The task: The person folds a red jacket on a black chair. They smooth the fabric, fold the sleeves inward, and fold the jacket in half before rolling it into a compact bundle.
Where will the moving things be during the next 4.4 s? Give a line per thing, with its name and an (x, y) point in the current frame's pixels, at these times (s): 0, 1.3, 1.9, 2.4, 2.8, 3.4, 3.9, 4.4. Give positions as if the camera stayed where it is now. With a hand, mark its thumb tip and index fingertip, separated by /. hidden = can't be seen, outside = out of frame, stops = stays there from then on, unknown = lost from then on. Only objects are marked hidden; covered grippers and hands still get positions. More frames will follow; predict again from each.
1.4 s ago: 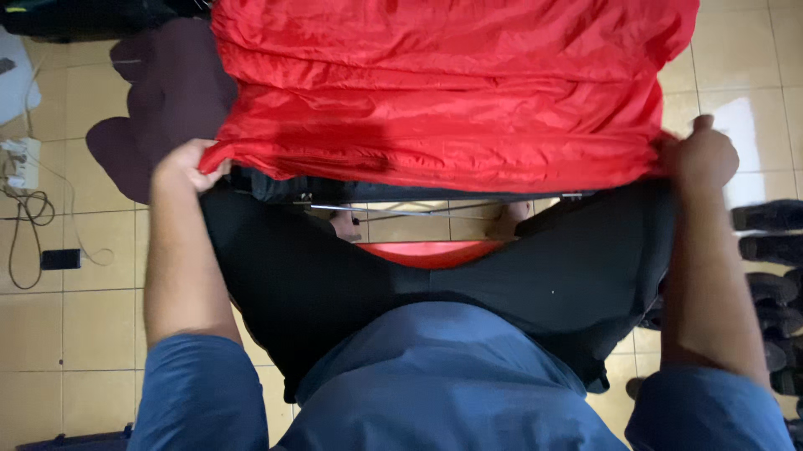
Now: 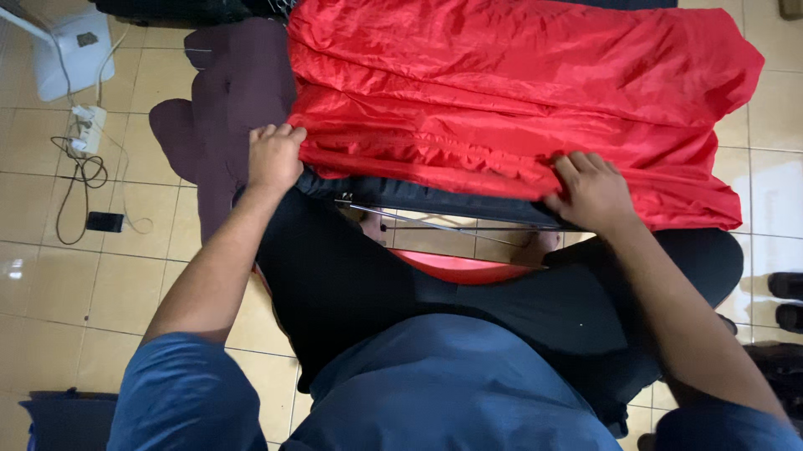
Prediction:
red padded jacket: (508, 106) (495, 91) (503, 75) (502, 79) (536, 56) (526, 62) (487, 72) (461, 78)
left hand: (300, 163)/(312, 136) (323, 92)/(347, 62) (335, 89)/(344, 70) (332, 85)/(347, 73) (358, 105)/(365, 101) (396, 124)/(398, 100) (383, 117)/(374, 102) (287, 87)/(271, 71)
right hand: (552, 206)/(558, 170) (674, 145)/(664, 153) (635, 86)/(655, 36) (592, 64)/(602, 55) outside (459, 89)/(462, 59) (422, 117)/(418, 90) (342, 141)/(362, 102)

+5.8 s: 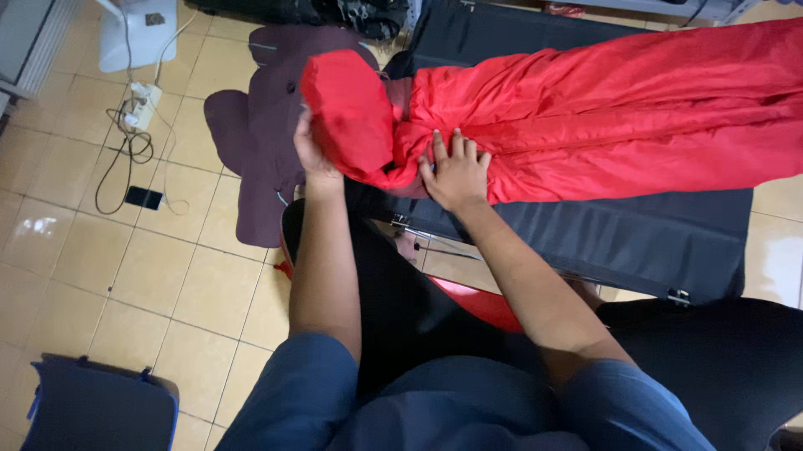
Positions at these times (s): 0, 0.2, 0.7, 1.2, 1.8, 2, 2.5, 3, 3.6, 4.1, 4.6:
red padded jacket: (565, 123) (561, 122) (569, 124) (566, 124) (573, 124) (576, 122) (579, 120) (593, 116) (585, 118) (606, 117) (629, 123)
left hand: (315, 101)/(331, 87) (310, 102)/(337, 92) (358, 115)/(350, 130) (340, 112)/(362, 126) (345, 98)/(350, 104) (389, 96)/(350, 91) (406, 141)/(397, 93) (428, 126)/(424, 123) (407, 147)/(410, 131) (449, 159)/(448, 143) (388, 123)/(392, 119)
right hand: (419, 163)/(435, 138) (414, 149)/(436, 139) (399, 169)/(449, 137) (419, 147)/(447, 131) (450, 136)/(470, 127) (447, 139)/(468, 128) (435, 137)/(459, 123) (440, 149)/(451, 126) (446, 144)/(464, 126) (438, 166)/(454, 147) (433, 154)/(474, 145)

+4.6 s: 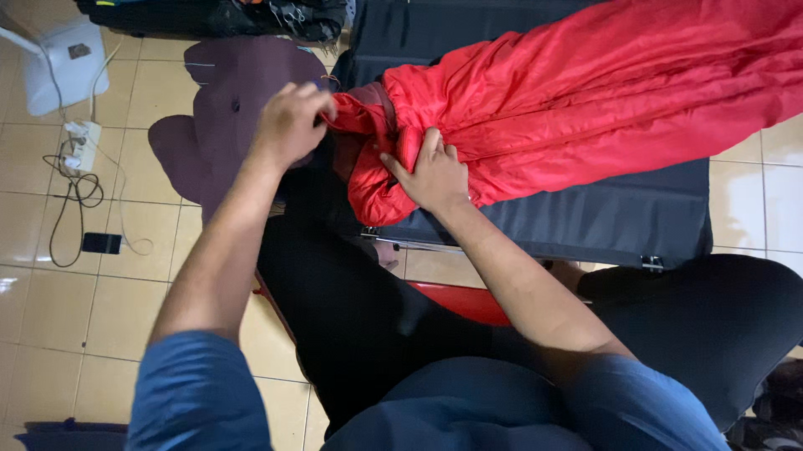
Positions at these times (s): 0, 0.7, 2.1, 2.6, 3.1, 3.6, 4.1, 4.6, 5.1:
red padded jacket: (577, 106) (585, 101) (513, 135) (530, 155) (544, 147) (539, 143) (545, 137) (549, 132) (520, 152)
left hand: (337, 138)/(340, 133) (363, 106)/(391, 102) (445, 256)/(466, 236) (504, 241)/(508, 236) (512, 211)/(528, 145) (484, 244)/(506, 198) (499, 249)/(528, 220) (595, 196)/(627, 206) (531, 206)/(549, 201)
right hand: (388, 164)/(429, 148) (393, 153)/(428, 135) (529, 94)/(541, 51) (507, 299)/(528, 212) (534, 243)/(541, 227) (529, 237)/(551, 196) (528, 250)/(533, 209) (528, 276)/(529, 222) (523, 270)/(515, 231)

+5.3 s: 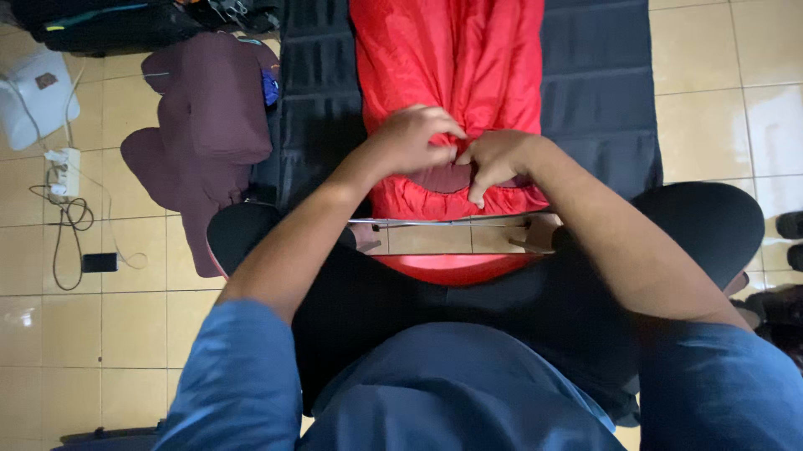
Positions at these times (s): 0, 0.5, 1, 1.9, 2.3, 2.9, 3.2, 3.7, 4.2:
red padded jacket: (452, 106) (456, 101) (463, 97) (447, 124) (459, 117) (462, 109) (474, 114) (482, 110) (477, 108)
left hand: (460, 167)/(463, 148) (444, 210)/(444, 155) (463, 144)/(457, 121) (449, 112)/(437, 72) (458, 136)/(446, 98) (429, 212)/(441, 141) (434, 207)/(460, 155) (475, 132)/(490, 102) (525, 86)/(529, 72)
right hand: (474, 215)/(463, 184) (462, 200)/(457, 155) (470, 223)/(452, 157) (459, 231)/(437, 180) (471, 196)/(451, 156) (462, 196)/(458, 128) (472, 231)/(460, 150) (456, 223)/(445, 155) (463, 237)/(452, 175)

